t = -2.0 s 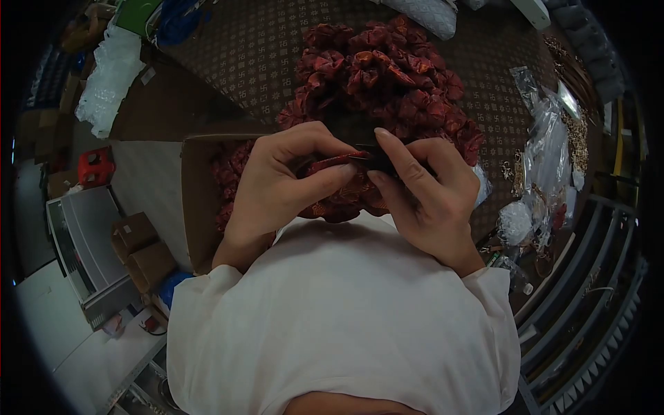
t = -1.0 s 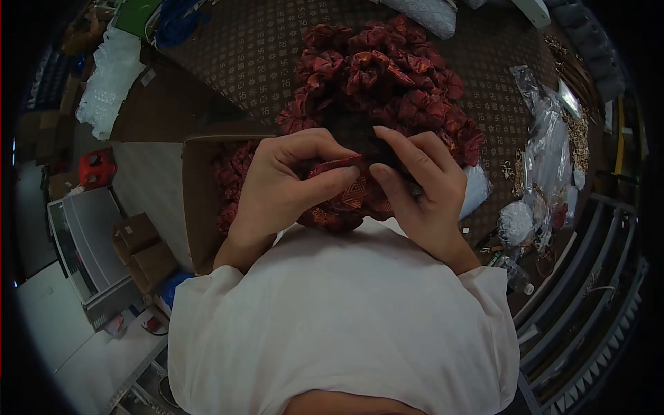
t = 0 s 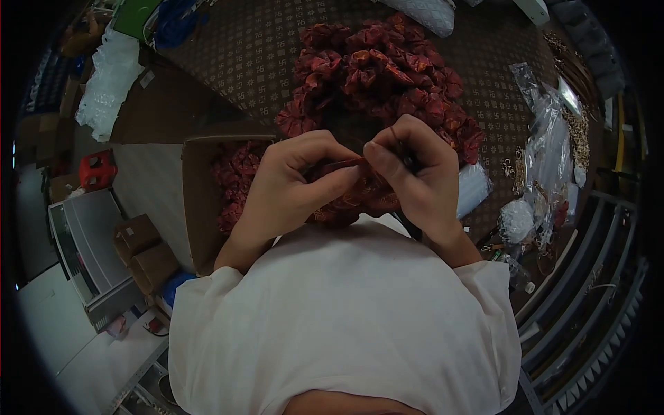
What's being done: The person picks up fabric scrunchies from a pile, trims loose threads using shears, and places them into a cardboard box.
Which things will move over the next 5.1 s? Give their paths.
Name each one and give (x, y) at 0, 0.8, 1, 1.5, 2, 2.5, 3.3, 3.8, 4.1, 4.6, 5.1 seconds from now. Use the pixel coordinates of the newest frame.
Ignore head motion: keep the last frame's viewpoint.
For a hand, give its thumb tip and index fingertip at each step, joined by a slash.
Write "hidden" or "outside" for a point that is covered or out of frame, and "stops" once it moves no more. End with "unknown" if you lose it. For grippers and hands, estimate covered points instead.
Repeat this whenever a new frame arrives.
black thread snips: (409, 162) (399, 196) (393, 183) (382, 178) (382, 179) (381, 177) (384, 179) (379, 183) (379, 184) (384, 170) (408, 176)
red patterned scrunchie: (355, 191) (348, 187) (349, 188) (347, 192) (349, 198) (349, 202) (347, 204) (346, 207) (347, 207) (352, 205) (356, 201)
left hand: (351, 174)/(353, 163) (353, 169)/(347, 166) (352, 170)/(346, 167) (351, 179)/(350, 170) (353, 188)/(359, 175) (354, 189)/(359, 178) (351, 189)/(352, 181) (354, 197)/(356, 186) (354, 198)/(358, 189) (355, 197)/(357, 187) (358, 185)/(355, 181)
right hand: (369, 152)/(377, 151) (379, 208)/(375, 167) (375, 195)/(376, 160) (380, 187)/(385, 158) (381, 191)/(385, 158) (376, 191)/(383, 159) (378, 197)/(388, 156) (374, 203)/(381, 163) (374, 200)/(383, 163) (381, 184)/(391, 149) (370, 190)/(375, 184)

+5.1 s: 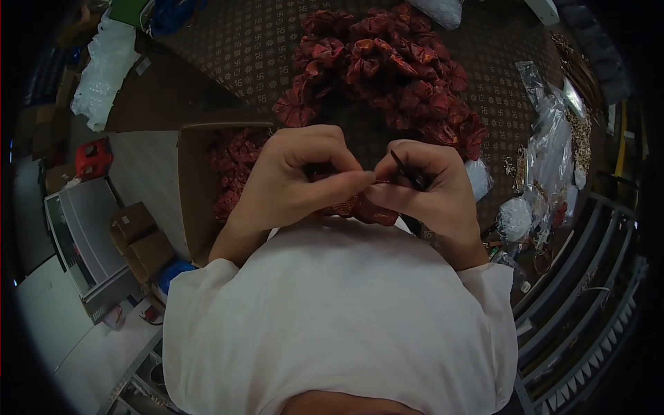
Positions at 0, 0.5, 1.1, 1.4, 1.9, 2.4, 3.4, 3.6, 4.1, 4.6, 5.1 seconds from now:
black thread snips: (414, 176) (411, 143) (371, 115) (309, 128) (345, 129) (339, 147) (442, 166) (461, 166) (460, 202) (402, 211) (382, 196)
red patterned scrunchie: (358, 201) (350, 174) hidden hidden hidden hidden hidden hidden hidden hidden hidden
red patterned scrunchie: (296, 106) (296, 106) (296, 106) (296, 106) (331, 131) (303, 152) (383, 163) (409, 164) (384, 211) (348, 205) (335, 207)
left hand: (361, 184)/(358, 180) (293, 144)/(281, 79) (214, 171)/(198, 161) (202, 177)/(188, 168) (181, 170)/(170, 166) (267, 147)/(264, 122) (373, 181)/(376, 128) (407, 194)/(418, 165) (392, 203)/(402, 189) (363, 189)/(369, 174) (353, 197)/(355, 185)
right hand: (374, 190)/(378, 183) (384, 160)/(379, 157) (360, 117)/(362, 114) (309, 130)/(299, 114) (345, 130)/(345, 122) (317, 155)/(329, 146) (417, 162)/(423, 152) (442, 165)/(444, 154) (423, 202)/(428, 198) (392, 218)/(400, 180) (380, 205)/(384, 172)

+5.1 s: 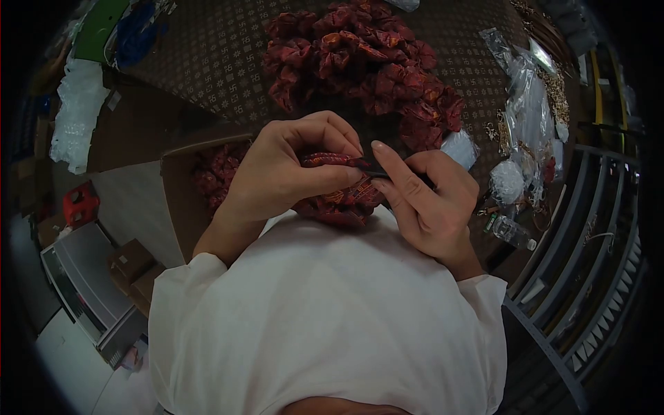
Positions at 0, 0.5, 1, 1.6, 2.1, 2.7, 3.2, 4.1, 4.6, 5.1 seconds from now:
black thread snips: (382, 172) (365, 178) (399, 182) (399, 186) (371, 188) (372, 182) (402, 183) (382, 201) (385, 193) (392, 188)
red patterned scrunchie: (337, 193) (327, 203) (332, 200) (339, 205) (339, 210) (338, 205) (346, 187) (344, 210) (346, 213) (348, 207)
left hand: (354, 178)/(353, 167) (342, 190)/(343, 176) (331, 187)/(334, 174) (342, 199)/(341, 181) (336, 200)/(337, 188) (339, 198)/(341, 184) (348, 174)/(346, 162) (344, 195)/(346, 186) (349, 196)/(348, 187) (351, 191)/(350, 183)
right hand: (381, 183)/(380, 147) (371, 190)/(366, 157) (372, 191)/(368, 167) (365, 201)/(364, 180) (374, 201)/(368, 164) (375, 197)/(370, 166) (371, 186)/(369, 176) (375, 215)/(378, 176) (379, 207)/(382, 168) (375, 197)/(382, 154)

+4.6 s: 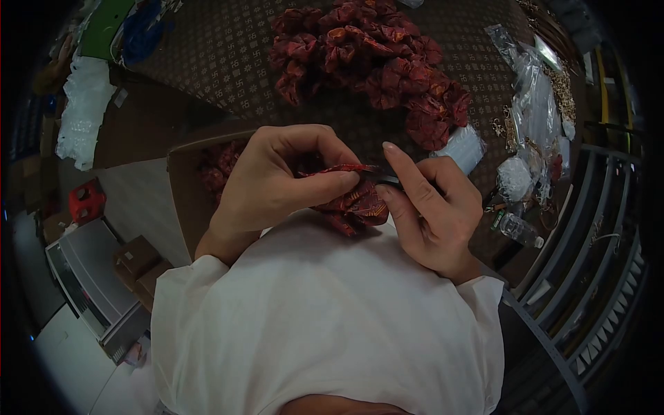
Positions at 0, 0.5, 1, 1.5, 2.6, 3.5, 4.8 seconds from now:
black thread snips: (390, 177) (397, 173) (379, 171) (390, 173) (436, 165) (403, 171) (398, 191)
red patterned scrunchie: (351, 199) (353, 193) (349, 196) (350, 195) (354, 189) (361, 196) (364, 208)
left hand: (353, 180)/(352, 171) (355, 175)/(354, 167) (353, 170)/(352, 162) (346, 171)/(351, 161) (350, 171)/(355, 162) (354, 156)/(363, 151) (346, 183)/(363, 175)
right hand: (384, 193)/(387, 150) (380, 182)/(386, 137) (390, 171)/(357, 151) (382, 188)/(390, 144) (411, 158)/(418, 114) (374, 180)/(372, 178) (413, 194)/(405, 168)

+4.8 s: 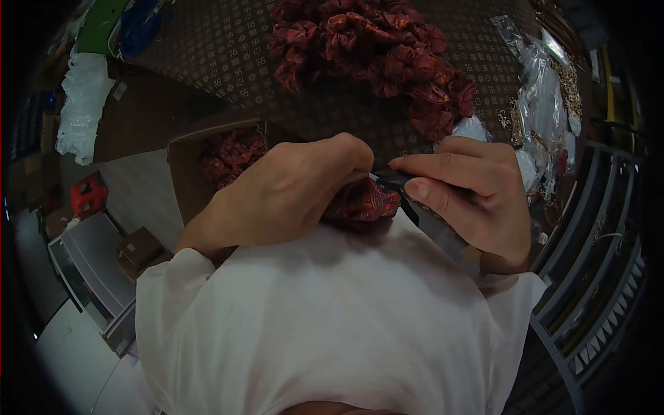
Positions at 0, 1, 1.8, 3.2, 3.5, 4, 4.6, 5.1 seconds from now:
black thread snips: (399, 185) (400, 192) (416, 175) (439, 192) (389, 183) (382, 184) stops
red patterned scrunchie: (363, 202) (355, 216) (362, 194) (348, 209) (349, 210) (350, 210) (355, 210) (359, 209)
left hand: (344, 175)/(362, 166) (356, 191)/(360, 184) (352, 158)/(358, 152) (353, 204)/(349, 186) (354, 208)/(352, 187) (353, 201)/(354, 181) unknown
right hand: (416, 188)/(408, 159) (411, 199)/(401, 176) (368, 201)/(381, 173) (396, 187)/(410, 129) (383, 202)/(385, 155) (376, 198)/(376, 159) (378, 193)/(382, 155) (379, 197)/(385, 160)

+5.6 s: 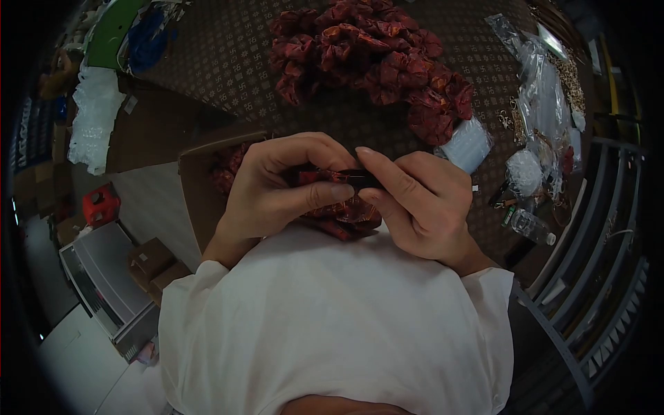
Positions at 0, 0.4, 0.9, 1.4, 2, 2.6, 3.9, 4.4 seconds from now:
black thread snips: (365, 179) (369, 183) (373, 184) (376, 188) (443, 163) (392, 177) (335, 190) (354, 178)
red patterned scrunchie: (341, 207) (343, 212) (347, 212) (347, 214) (353, 211) (336, 202) (310, 211) (313, 201)
left hand: (344, 198)/(345, 177) (347, 200)/(349, 182) (351, 200)/(352, 182) (351, 204)/(353, 187) (356, 205)/(357, 191) (343, 190)/(340, 177) (313, 205)/(310, 190) (322, 194)/(318, 182)
right hand: (365, 194)/(368, 153) (367, 197)/(372, 156) (372, 198)/(377, 157) (375, 202)/(381, 159) (419, 165)/(421, 125) (358, 163)/(359, 157) (349, 204)/(329, 170) (331, 172)/(339, 169)

